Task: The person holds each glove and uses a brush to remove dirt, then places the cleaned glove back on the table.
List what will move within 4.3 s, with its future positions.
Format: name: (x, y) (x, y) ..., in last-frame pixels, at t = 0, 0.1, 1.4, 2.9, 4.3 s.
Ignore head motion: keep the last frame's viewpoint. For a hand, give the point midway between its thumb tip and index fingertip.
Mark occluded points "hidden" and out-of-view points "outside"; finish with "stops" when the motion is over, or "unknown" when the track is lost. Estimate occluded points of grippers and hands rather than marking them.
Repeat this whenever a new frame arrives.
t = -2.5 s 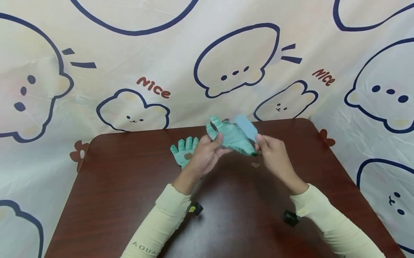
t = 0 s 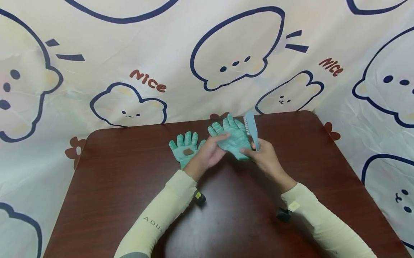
mint green knit glove: (232, 138) (233, 137) (230, 144) stops
mint green knit glove: (186, 150) (186, 150) (186, 150) (193, 154) (194, 149)
light blue brush: (252, 130) (251, 131) (240, 138) (219, 142) (200, 143)
left hand: (228, 130) (228, 133) (214, 134) (185, 152) (183, 132)
right hand: (244, 150) (242, 151) (234, 155) (216, 157) (200, 156)

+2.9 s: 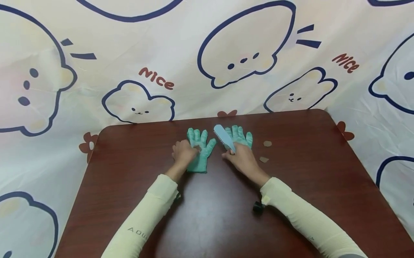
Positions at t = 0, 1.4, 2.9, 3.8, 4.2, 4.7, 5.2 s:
mint green knit glove: (200, 151) (200, 146) (155, 134) (189, 137) (194, 133) (197, 134) (203, 133)
light blue brush: (226, 140) (207, 140) (205, 141) (200, 133) (208, 129) (228, 121) (212, 126)
left hand: (192, 150) (190, 130) (138, 123) (176, 125) (182, 125) (186, 123) (195, 121)
right hand: (223, 155) (207, 153) (206, 153) (205, 146) (212, 143) (226, 132) (215, 141)

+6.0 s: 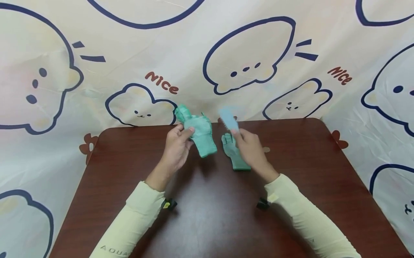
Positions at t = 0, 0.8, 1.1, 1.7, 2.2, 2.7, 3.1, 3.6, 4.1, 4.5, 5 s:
mint green knit glove: (200, 133) (208, 133) (194, 133) (203, 137) (205, 135) (195, 134) (202, 139) (205, 138) (194, 134) (201, 137) (205, 133)
light blue brush: (232, 123) (223, 125) (248, 122) (206, 133) (217, 127) (229, 121) (209, 130) (226, 123) (230, 122) (210, 130) (219, 127)
left hand: (190, 124) (198, 128) (184, 127) (197, 129) (195, 129) (186, 126) (195, 129) (194, 130) (185, 125) (193, 126) (196, 126)
right hand: (229, 136) (226, 137) (244, 132) (207, 148) (220, 139) (228, 134) (211, 146) (227, 135) (228, 135) (212, 147) (221, 141)

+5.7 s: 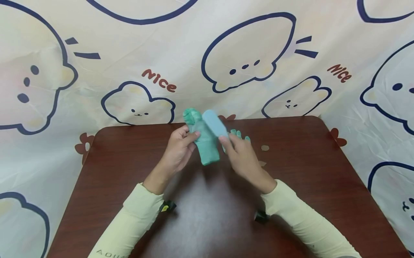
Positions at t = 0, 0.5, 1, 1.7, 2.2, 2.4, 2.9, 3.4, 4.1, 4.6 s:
light blue brush: (217, 127) (215, 127) (236, 117) (213, 129) (220, 126) (228, 123) (230, 122) (211, 131) (223, 125) (225, 126)
right hand: (219, 142) (216, 140) (235, 131) (217, 146) (224, 142) (230, 135) (230, 137) (215, 145) (227, 137) (227, 142)

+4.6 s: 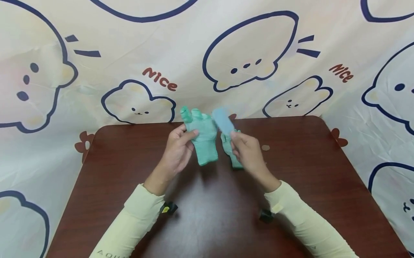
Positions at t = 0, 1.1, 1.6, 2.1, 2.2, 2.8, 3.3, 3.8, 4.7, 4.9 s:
mint green knit glove: (202, 136) (197, 136) (202, 134) (215, 128) (215, 128) (217, 134) (201, 145) (187, 147) (185, 142) (180, 136)
light blue brush: (226, 125) (255, 121) (239, 129) (230, 127) (232, 126) (229, 129) (229, 134) (233, 135) (198, 140) (199, 142)
left hand: (195, 125) (190, 127) (199, 125) (212, 132) (215, 134) (204, 124) (198, 140) (181, 133) (173, 127) (168, 125)
right hand: (228, 141) (250, 133) (227, 136) (218, 131) (219, 129) (218, 127) (221, 132) (222, 135) (197, 150) (199, 152)

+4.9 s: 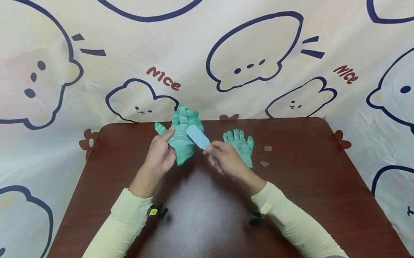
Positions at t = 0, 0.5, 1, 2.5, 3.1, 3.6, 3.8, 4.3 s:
mint green knit glove: (183, 135) (171, 129) (190, 139) (197, 136) (191, 134) (201, 139) (200, 134) (191, 129)
light blue brush: (202, 141) (206, 147) (198, 135) (211, 129) (230, 124) (208, 132) (212, 128) (237, 122)
left hand: (171, 125) (159, 121) (177, 125) (187, 123) (181, 123) (189, 124) (187, 123) (179, 119)
right hand: (202, 151) (205, 156) (197, 145) (209, 139) (225, 133) (207, 142) (211, 139) (231, 130)

